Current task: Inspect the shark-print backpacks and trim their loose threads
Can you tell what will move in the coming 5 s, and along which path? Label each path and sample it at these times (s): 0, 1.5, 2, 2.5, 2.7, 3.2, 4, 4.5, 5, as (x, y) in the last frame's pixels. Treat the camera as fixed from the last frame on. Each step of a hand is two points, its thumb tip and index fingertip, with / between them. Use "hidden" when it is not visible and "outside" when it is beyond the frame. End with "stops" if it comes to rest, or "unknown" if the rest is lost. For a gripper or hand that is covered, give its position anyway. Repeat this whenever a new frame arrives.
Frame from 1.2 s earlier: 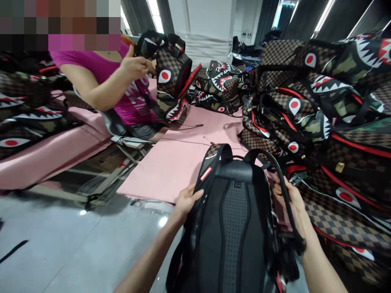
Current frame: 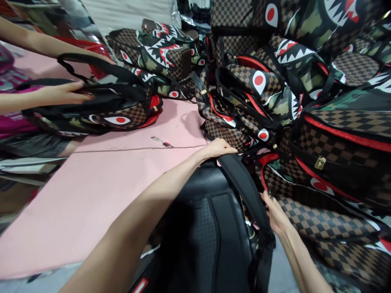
shark-print backpack with black padded back: (205, 236) (196, 256) (197, 241) (177, 256) (175, 258) (170, 259) outside outside outside
small thread snips: (270, 196) (276, 224) (275, 227) (227, 198) (208, 185) (159, 155) (141, 240) outside outside
left hand: (237, 151)/(225, 156) (126, 232)/(129, 205) (124, 182)/(135, 176) (122, 186)/(142, 187) (120, 186)/(141, 185) (112, 201)/(135, 196) (64, 282)/(96, 292) outside/(109, 273) outside/(113, 275)
right hand: (260, 191)/(253, 197) (264, 217)/(261, 215) (260, 220)/(263, 220) (218, 215)/(216, 196) (151, 164)/(148, 157) (147, 160)/(157, 164) (149, 155)/(155, 158) outside outside

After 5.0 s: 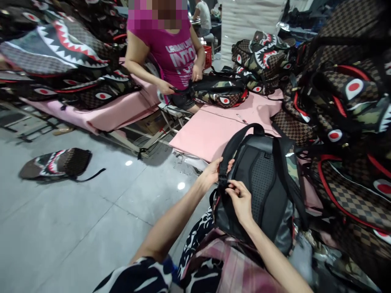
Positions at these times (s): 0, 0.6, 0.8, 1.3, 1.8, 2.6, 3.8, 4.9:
small thread snips: (236, 191) (268, 212) (280, 221) (313, 205) (311, 209) (306, 207) (312, 211) (304, 210)
left hand: (223, 159)/(231, 159) (224, 164)/(231, 162) (217, 158)/(219, 157) (301, 207)/(300, 204) (296, 204)/(293, 204) (298, 204)/(295, 205) (289, 200)/(287, 197) (295, 192)/(288, 199)
right hand: (226, 189)/(224, 187) (221, 197)/(219, 200) (281, 209)/(274, 203) (302, 202)/(300, 207) (302, 205)/(301, 211) (306, 212)/(304, 210) (304, 208)/(300, 211) (304, 213)/(304, 211)

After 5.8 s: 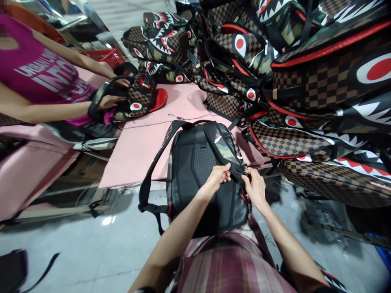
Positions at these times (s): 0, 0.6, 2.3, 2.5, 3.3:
shark-print backpack with black padded back: (206, 177) (207, 178) (218, 154) (217, 154) (213, 158)
right hand: (244, 176)/(245, 174) (257, 171)/(251, 172) (246, 174)/(245, 175) stops

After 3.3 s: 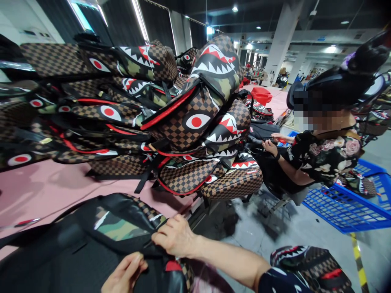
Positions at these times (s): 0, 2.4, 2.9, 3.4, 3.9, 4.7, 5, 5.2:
shark-print backpack with black padded back: (89, 256) outside outside outside outside outside outside outside
small thread snips: (148, 243) (207, 227) (213, 234) (205, 228) (193, 235) (180, 251) (172, 263) (169, 268)
right hand: (155, 239)/(155, 238) (203, 223)/(204, 220) (209, 234)/(210, 230) (196, 237)/(198, 229) (183, 245)/(183, 241) (170, 274)/(168, 250) (174, 266)/(172, 261) (174, 267)/(172, 262)

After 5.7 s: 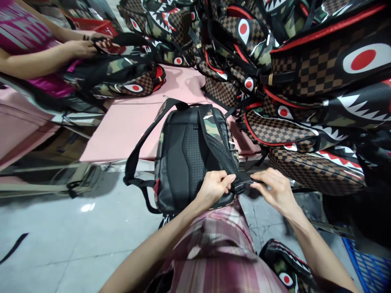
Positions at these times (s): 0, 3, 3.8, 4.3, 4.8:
shark-print backpack with black padded back: (195, 160) (189, 154) stops
small thread snips: (249, 181) (236, 168) (232, 153) (225, 155) (223, 154)
right hand: (253, 184)/(251, 180) (228, 167)/(234, 155) (227, 159)/(229, 149) (226, 157)/(226, 156) (226, 155)/(225, 153)

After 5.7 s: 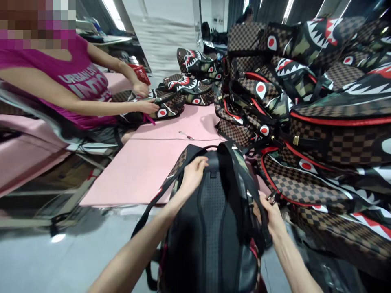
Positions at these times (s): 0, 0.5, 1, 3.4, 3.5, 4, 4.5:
shark-print backpack with black padded back: (213, 220) (210, 188) (211, 192) (212, 211) (210, 214) (203, 215) (208, 216)
small thread snips: (271, 199) (256, 171) hidden hidden hidden hidden hidden
left hand: (205, 162)/(209, 162) (231, 136)/(235, 134) (241, 140)/(236, 145) (167, 154)/(178, 156) (167, 154)/(177, 155) (166, 162)/(173, 161) (149, 246)/(150, 252)
right hand: (257, 199)/(253, 196) (250, 172)/(249, 171) (267, 182)/(258, 191) unknown

